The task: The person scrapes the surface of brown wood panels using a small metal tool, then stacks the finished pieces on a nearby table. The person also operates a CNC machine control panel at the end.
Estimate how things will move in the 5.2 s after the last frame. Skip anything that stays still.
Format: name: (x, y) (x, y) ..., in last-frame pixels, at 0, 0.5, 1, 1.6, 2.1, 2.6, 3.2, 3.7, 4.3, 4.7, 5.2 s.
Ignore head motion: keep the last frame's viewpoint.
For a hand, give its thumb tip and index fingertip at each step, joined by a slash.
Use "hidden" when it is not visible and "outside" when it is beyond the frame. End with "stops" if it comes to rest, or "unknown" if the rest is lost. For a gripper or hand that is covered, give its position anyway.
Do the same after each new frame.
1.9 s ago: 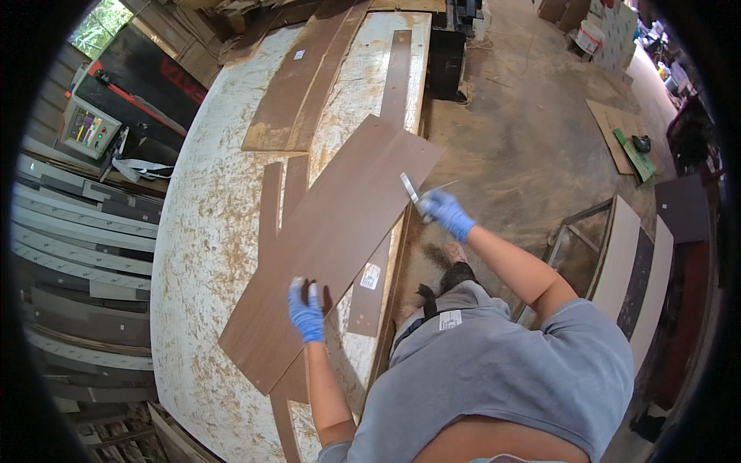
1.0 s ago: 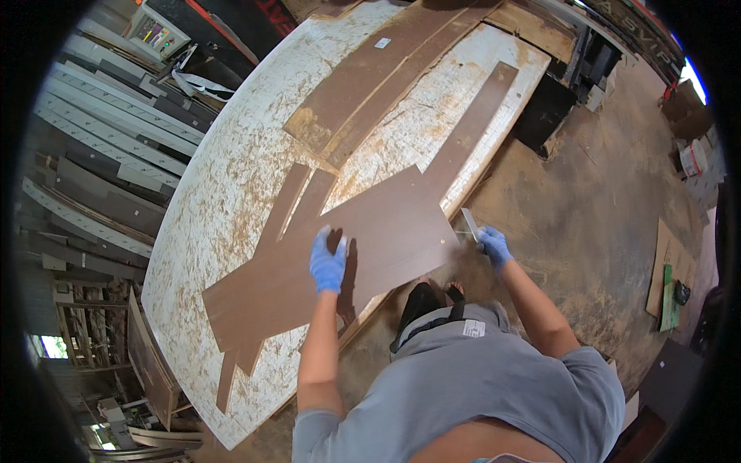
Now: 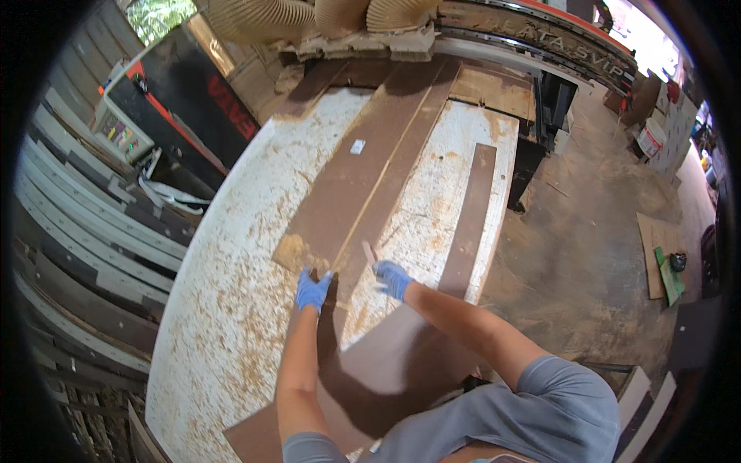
small metal scraper blade: (370, 255) (350, 267) (380, 268) (532, 332) (531, 366) (490, 368) outside outside (525, 383) (465, 425) (526, 393)
long grooved brown wood panel: (365, 168) (364, 174) (362, 179) (454, 225) (465, 262) (437, 259) (441, 340) (377, 365) (447, 301) (456, 305) (457, 299)
left hand: (332, 274)/(309, 268) (285, 258)/(274, 258) (277, 268)/(273, 270) (406, 404)/(389, 392) (486, 433)/(474, 433) (452, 415)/(455, 396) outside outside (463, 424)/(465, 414) (437, 425)/(442, 415) (434, 421)/(442, 417)
right hand: (374, 266)/(373, 264) (355, 274)/(354, 275) (386, 277)/(385, 278) (541, 337)/(535, 340) (542, 374)/(544, 377) (495, 376)/(490, 373) outside outside (522, 397)/(522, 397) (474, 432)/(476, 426) (514, 407)/(516, 406)

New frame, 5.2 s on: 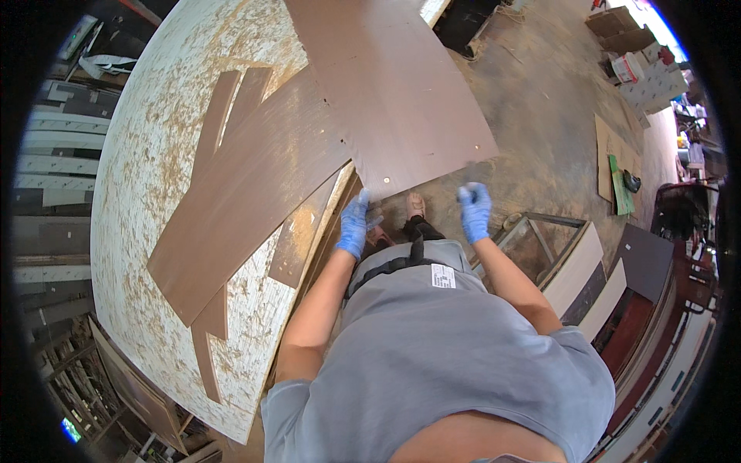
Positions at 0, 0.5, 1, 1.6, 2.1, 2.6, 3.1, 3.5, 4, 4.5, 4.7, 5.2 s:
small metal scraper blade: (470, 176) (398, 175) (340, 108) (311, 65) (313, 65) (439, 92) (420, 147) (422, 93) (423, 60) (423, 49) (439, 73) (434, 77)
long grooved brown wood panel: (391, 69) (376, 60) (362, 38) (368, 47) (361, 35) (361, 41) (324, 89) (308, 117) (262, 124) (231, 161) (235, 157) (239, 151)
left hand: (361, 190)/(372, 195) (367, 192)/(375, 194) (379, 197)/(379, 188) (381, 192)/(380, 188) (379, 197)/(381, 194) (366, 174)/(362, 175) (365, 258)/(368, 261) (474, 220)/(465, 214) (384, 167)/(374, 161) (184, 305)/(180, 313) (173, 299)/(170, 306) (176, 298)/(173, 308)
right hand: (457, 192)/(459, 192) (418, 174)/(421, 168) (346, 94)/(350, 92) (316, 51)/(317, 51) (319, 60)/(323, 57) (454, 89)/(455, 94) (438, 150)/(441, 150) (441, 89)/(445, 87) (439, 57)/(434, 47) (436, 54)/(436, 58) (455, 80)/(454, 82) (452, 87)/(451, 89)

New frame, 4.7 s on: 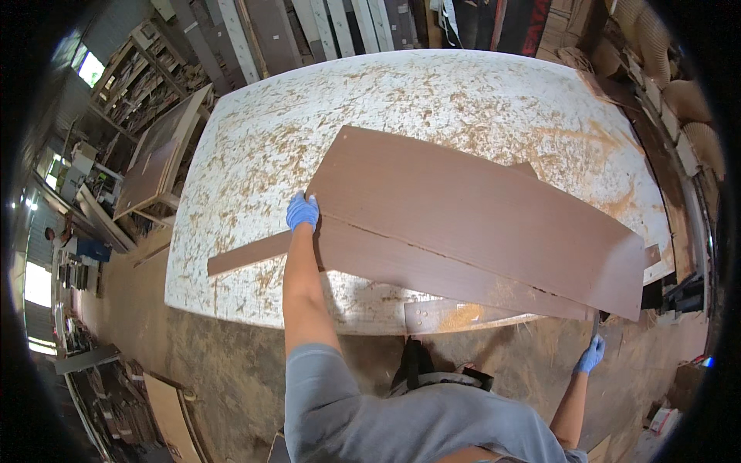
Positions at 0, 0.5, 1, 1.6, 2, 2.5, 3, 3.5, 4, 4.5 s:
small metal scraper blade: (595, 323) (594, 325) (544, 291) (315, 315) (299, 265) (315, 241) (424, 350) (351, 357) (439, 342) (459, 341)
long grooved brown wood panel: (475, 214) (480, 215) (457, 250) (423, 285) (423, 289) (424, 290) (423, 287) (423, 281) (435, 279) (422, 276)
left hand: (313, 197)/(301, 194) (314, 199)/(297, 196) (311, 299)/(299, 297) (338, 354)/(338, 354) (340, 356)/(341, 361) (332, 355)/(333, 349) (321, 296)/(310, 279) (330, 353)/(327, 336) (328, 348)/(328, 335) (283, 346)/(283, 330)
right hand: (596, 337)/(594, 336) (594, 341)/(592, 340) (551, 299)/(549, 303) (321, 304)/(326, 301) (306, 258)/(311, 254) (315, 246)/(319, 243) (425, 361)/(426, 359) (359, 370)/(365, 368) (430, 352)/(430, 352) (440, 352)/(442, 352)

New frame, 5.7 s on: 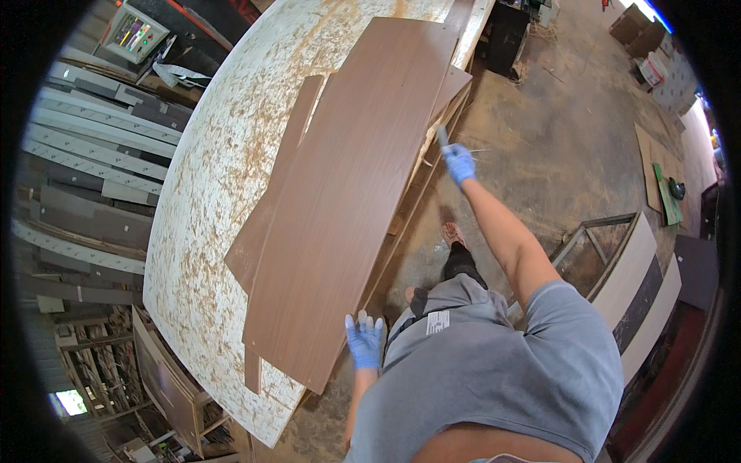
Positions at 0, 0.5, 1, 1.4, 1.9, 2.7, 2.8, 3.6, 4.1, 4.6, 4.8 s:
small metal scraper blade: (443, 139) (449, 131) (471, 120) (486, 109) (484, 91) (442, 61) (438, 55) (443, 66) (422, 89) (407, 149) (398, 167)
long grooved brown wood panel: (345, 191) (348, 177) (356, 190) (355, 193) (363, 199) (343, 185) (346, 179) (277, 242) stops
left hand: (346, 319)/(353, 316) (367, 236)/(382, 233) (337, 286)/(349, 281) (335, 283)/(348, 279) (337, 291)/(341, 286) (360, 213)/(369, 242) (361, 210)/(372, 242) (435, 125)/(430, 151) (494, 173)/(493, 191) (528, 206)/(526, 214) (525, 207)/(523, 214)
right hand: (436, 152)/(438, 156) (452, 137)/(454, 143) (468, 134)/(469, 138) (479, 117)/(480, 122) (496, 96)/(496, 99) (453, 62)/(456, 64) (447, 58)/(451, 63) (450, 61)/(452, 63) (428, 82)/(432, 79) (417, 138)/(410, 140) (407, 154)/(400, 156)

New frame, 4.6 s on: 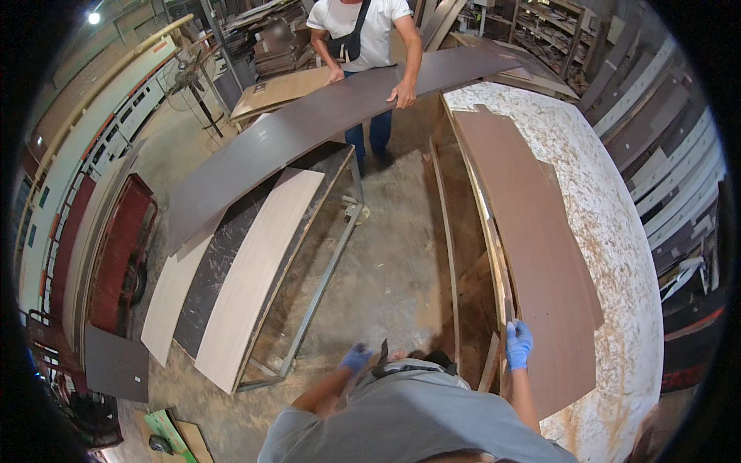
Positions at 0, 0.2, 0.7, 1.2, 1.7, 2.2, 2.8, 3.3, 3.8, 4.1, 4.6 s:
small metal scraper blade: (511, 313) (509, 293) (495, 248) (429, 204) (423, 179) (417, 147) (395, 140) (392, 139) (389, 140) (393, 134) (423, 128)
left hand: (372, 350)/(368, 346) (377, 345)/(372, 342) (389, 309)/(382, 308) (355, 249)/(344, 247) (364, 161)/(356, 147) (387, 139)/(380, 126) (376, 147)/(376, 133) (377, 145)/(376, 132) (376, 146)/(375, 133) (377, 145)/(373, 131) (403, 162)/(407, 156)
right hand: (509, 325)/(512, 323) (510, 305)/(512, 303) (500, 258)/(499, 261) (434, 211)/(433, 213) (425, 183)/(425, 184) (420, 149)/(420, 151) (398, 144)/(399, 143) (395, 142)/(397, 141) (391, 144)/(392, 143) (397, 138)/(398, 138) (425, 130)/(426, 131)

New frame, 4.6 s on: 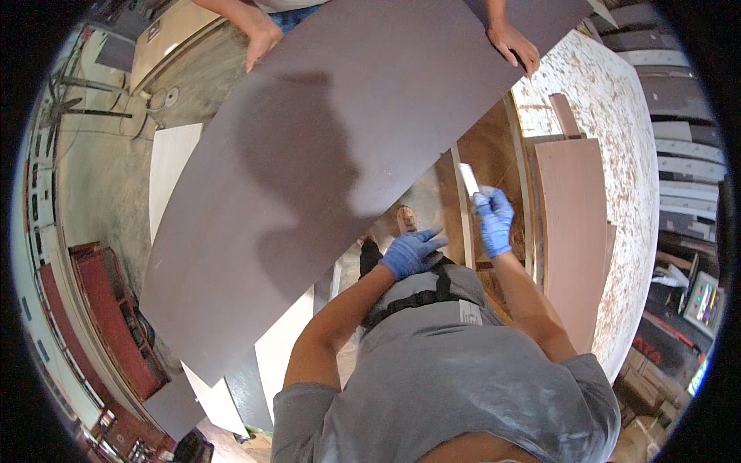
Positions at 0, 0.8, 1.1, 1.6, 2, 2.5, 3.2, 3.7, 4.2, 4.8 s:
small metal scraper blade: (470, 181) (561, 155) (556, 171) (554, 165) (552, 160) (524, 134) (542, 142) (541, 141) (542, 148) (457, 173)
left hand: (436, 259)/(439, 234) (438, 234)/(424, 220) (398, 242)/(388, 237) (389, 241)/(385, 237) (402, 241)/(395, 239) (387, 240)/(380, 235) (390, 233)/(382, 229) (390, 236)/(384, 234) (391, 236)/(385, 232) (386, 241)/(378, 239)
right hand: (477, 195)/(477, 191) (566, 169)/(565, 164) (565, 180)/(564, 177) (562, 175)/(561, 173) (560, 169)/(561, 167) (539, 142)/(536, 137) (556, 151)/(554, 148) (555, 149)/(552, 146) (558, 159)/(554, 153) (474, 173)/(471, 167)

